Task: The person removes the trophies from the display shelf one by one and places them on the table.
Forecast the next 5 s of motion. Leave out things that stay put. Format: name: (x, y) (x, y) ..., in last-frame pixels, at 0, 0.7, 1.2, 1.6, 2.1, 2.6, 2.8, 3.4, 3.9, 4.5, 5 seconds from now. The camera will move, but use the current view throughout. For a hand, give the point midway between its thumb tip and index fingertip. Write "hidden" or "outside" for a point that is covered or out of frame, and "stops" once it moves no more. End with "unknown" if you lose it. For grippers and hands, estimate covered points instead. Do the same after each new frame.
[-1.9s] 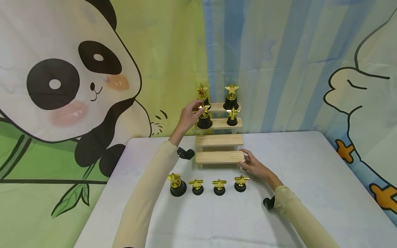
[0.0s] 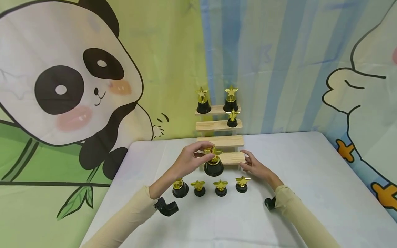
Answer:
large gold star trophy: (213, 163) (231, 194) (245, 196) (246, 202) stops
left hand: (213, 152) (232, 184) (248, 189) (250, 195) (250, 195) (237, 169) (227, 132) (227, 107) (231, 109) stops

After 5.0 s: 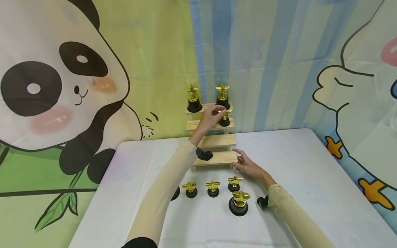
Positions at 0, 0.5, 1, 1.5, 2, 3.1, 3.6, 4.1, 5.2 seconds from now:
small gold star trophy: (225, 118) (211, 119) (206, 124) (209, 141) (207, 180) (215, 208) stops
left hand: (224, 110) (210, 110) (203, 115) (206, 132) (203, 174) (212, 204) (214, 205) (213, 206) (179, 96)

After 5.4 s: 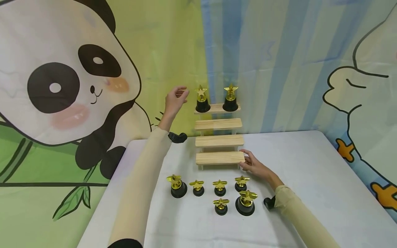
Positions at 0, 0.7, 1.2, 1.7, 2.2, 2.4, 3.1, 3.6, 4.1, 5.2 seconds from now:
large gold star trophy: (202, 100) (202, 100) (202, 100) (202, 101) (204, 100) (205, 103) (204, 111) (203, 124) (203, 141) (196, 183)
left hand: (186, 88) (195, 84) (199, 85) (200, 86) (202, 86) (203, 88) (202, 96) (201, 109) (201, 127) (194, 171)

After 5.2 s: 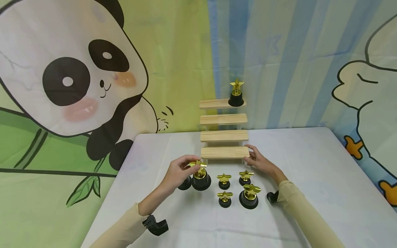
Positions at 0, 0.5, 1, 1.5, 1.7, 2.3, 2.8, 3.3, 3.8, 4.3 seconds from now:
large gold star trophy: (200, 176) (200, 188) (201, 196) (201, 199) stops
left hand: (199, 164) (198, 177) (201, 189) (199, 192) (199, 192) (179, 161) (201, 106) (222, 81) (232, 81) (237, 81)

